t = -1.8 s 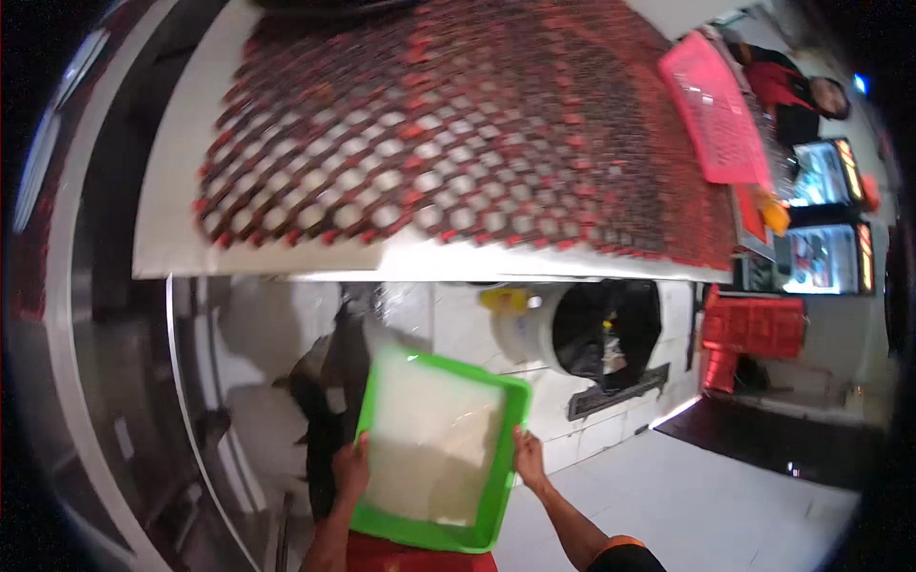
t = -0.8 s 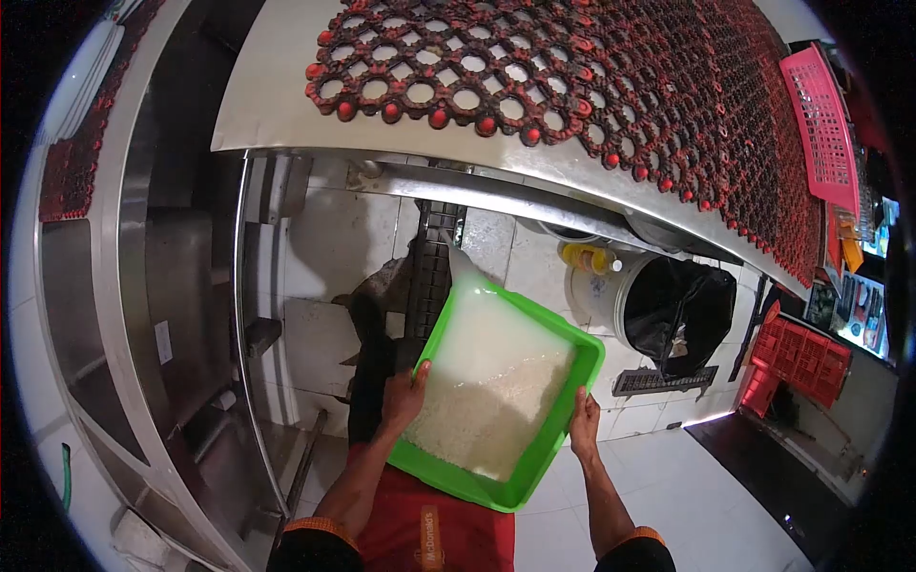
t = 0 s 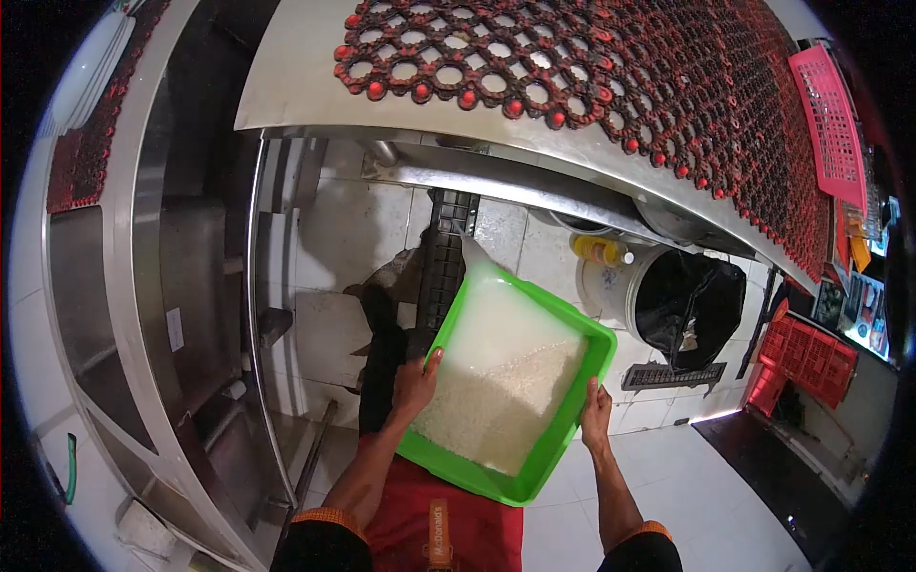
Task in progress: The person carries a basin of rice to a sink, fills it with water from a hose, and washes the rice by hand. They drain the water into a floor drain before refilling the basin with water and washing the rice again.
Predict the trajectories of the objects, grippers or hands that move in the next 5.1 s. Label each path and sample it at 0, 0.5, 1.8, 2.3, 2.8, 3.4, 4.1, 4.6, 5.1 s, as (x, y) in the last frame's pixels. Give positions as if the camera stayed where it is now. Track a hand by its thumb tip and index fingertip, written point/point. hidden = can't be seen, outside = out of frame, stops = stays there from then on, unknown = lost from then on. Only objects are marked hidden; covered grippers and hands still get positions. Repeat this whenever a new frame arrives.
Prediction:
green plastic basin of rice: (499, 383) (500, 384) (498, 388) (498, 386) (497, 382) (497, 381) (497, 382) (501, 361) (499, 385)
left hand: (439, 351)/(427, 373) (441, 350)/(428, 373) (438, 349)/(424, 372) (436, 345)/(423, 371) (433, 341)/(420, 369) (431, 340)/(417, 362) (431, 337)/(414, 370) (411, 331)/(402, 339) (434, 341)/(432, 365)
right hand: (594, 379)/(578, 390) (593, 380)/(579, 391) (591, 379)/(578, 393) (592, 377)/(578, 390) (594, 372)/(582, 390) (596, 369)/(581, 384) (596, 369)/(583, 389) (594, 370)/(581, 386) (597, 378)/(591, 370)

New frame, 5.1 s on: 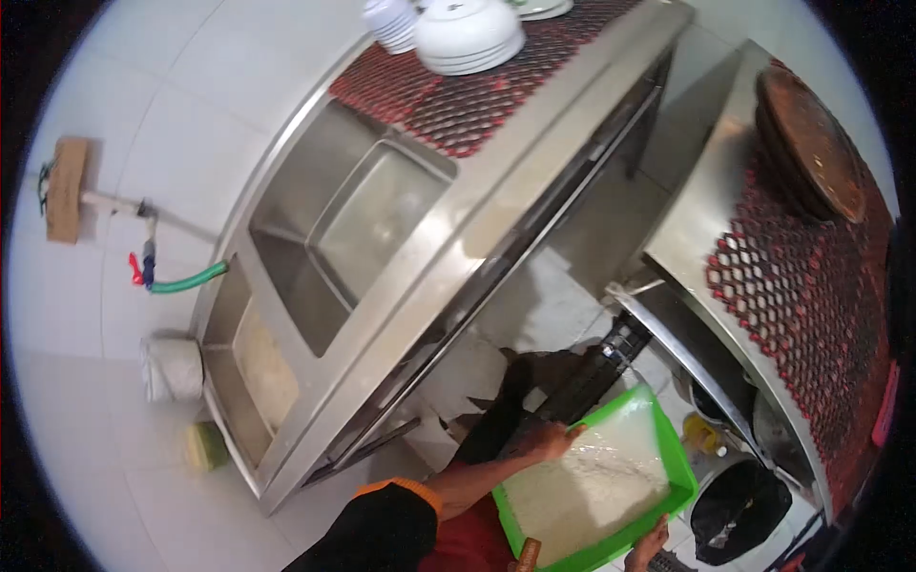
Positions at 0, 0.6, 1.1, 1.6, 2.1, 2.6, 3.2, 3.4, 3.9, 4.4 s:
green plastic basin of rice: (594, 483) (610, 490) (635, 501) (618, 503) (602, 489) (474, 430) (443, 439) (397, 460) (293, 399) (280, 335)
left hand: (585, 425)/(563, 441) (586, 442)/(566, 458) (584, 466)/(567, 480) (552, 465)/(536, 475) (473, 466)/(472, 473) (264, 392)/(293, 421) (259, 408)/(299, 431) (239, 466)/(284, 480) (184, 421)/(212, 433) (198, 383)/(221, 397)
right hand: (656, 518)/(652, 512) (672, 530)/(660, 518) (698, 551)/(694, 537) outside/(688, 556) (722, 543)/(712, 524) (683, 493)/(649, 504) (638, 428)/(591, 443) (470, 357)/(462, 391) (241, 256)/(266, 284) (242, 214)/(258, 233)

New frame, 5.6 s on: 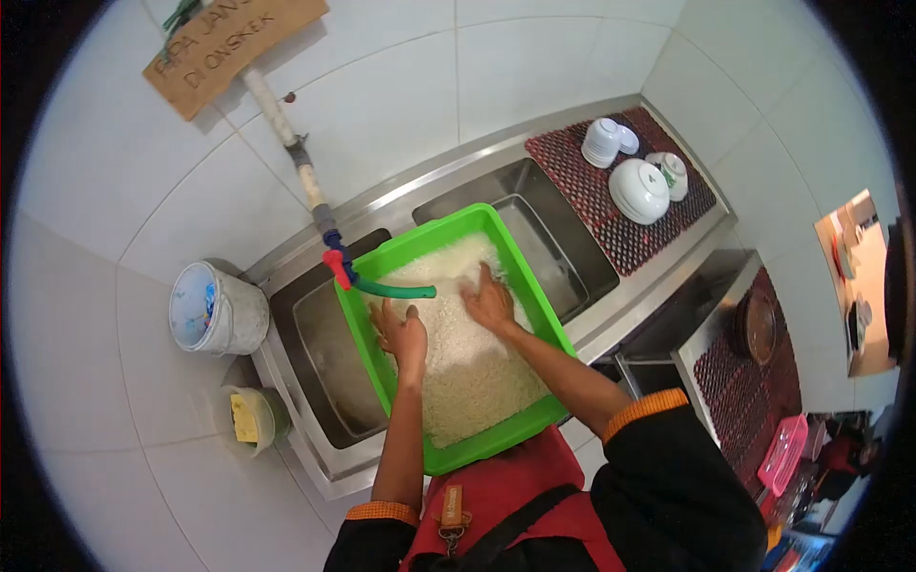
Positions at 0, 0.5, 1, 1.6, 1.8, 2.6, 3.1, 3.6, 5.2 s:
left hand: (410, 305)/(394, 292) (396, 290)/(396, 280) (430, 289)/(426, 281) (408, 291)/(407, 289) (412, 289)/(412, 294) (470, 394)/(441, 322) (444, 398)/(447, 358) (448, 359)/(433, 321) unknown
right hand: (465, 285)/(484, 264) (451, 332)/(468, 289) (476, 389)/(453, 329) (445, 311)/(449, 277) (464, 373)/(446, 313) (503, 365)/(470, 328) (514, 365)/(486, 344) (487, 339)/(478, 309) unknown

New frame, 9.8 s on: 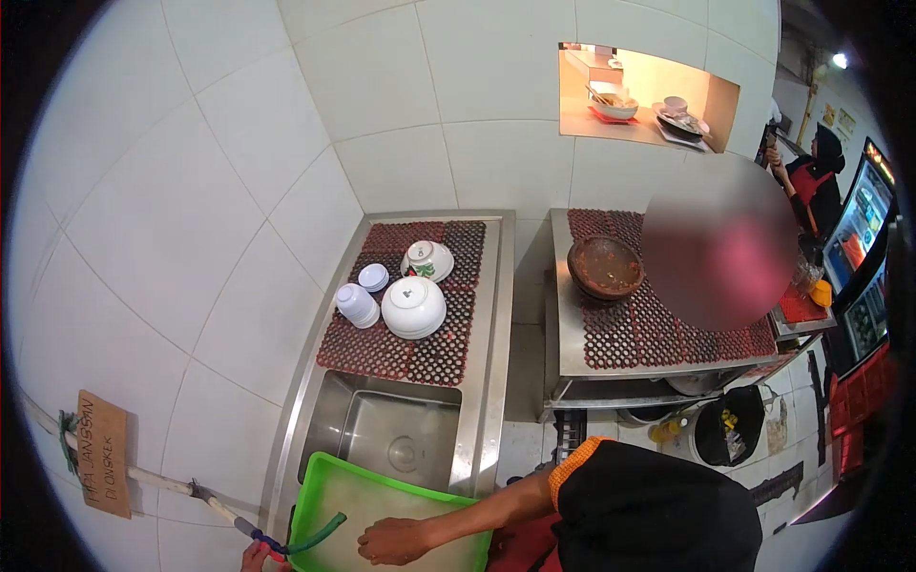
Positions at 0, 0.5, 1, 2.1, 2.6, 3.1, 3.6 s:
green plastic basin of rice: (386, 526) (386, 526) (392, 539) (454, 524) (500, 523) (541, 520) (622, 506)
red tap handle: (268, 552) (261, 548) (272, 527) stops
left hand: (281, 559)/(270, 547) (267, 538)/(264, 552) outside (361, 541)/(383, 546) (410, 534)/(428, 545) (465, 528)/(477, 544) (571, 494)/(569, 511)
right hand: (378, 561)/(378, 553) outside (382, 491)/(391, 491) (510, 498)/(505, 497) (571, 501)/(568, 501) (623, 509)/(617, 508) (686, 504)/(682, 507)

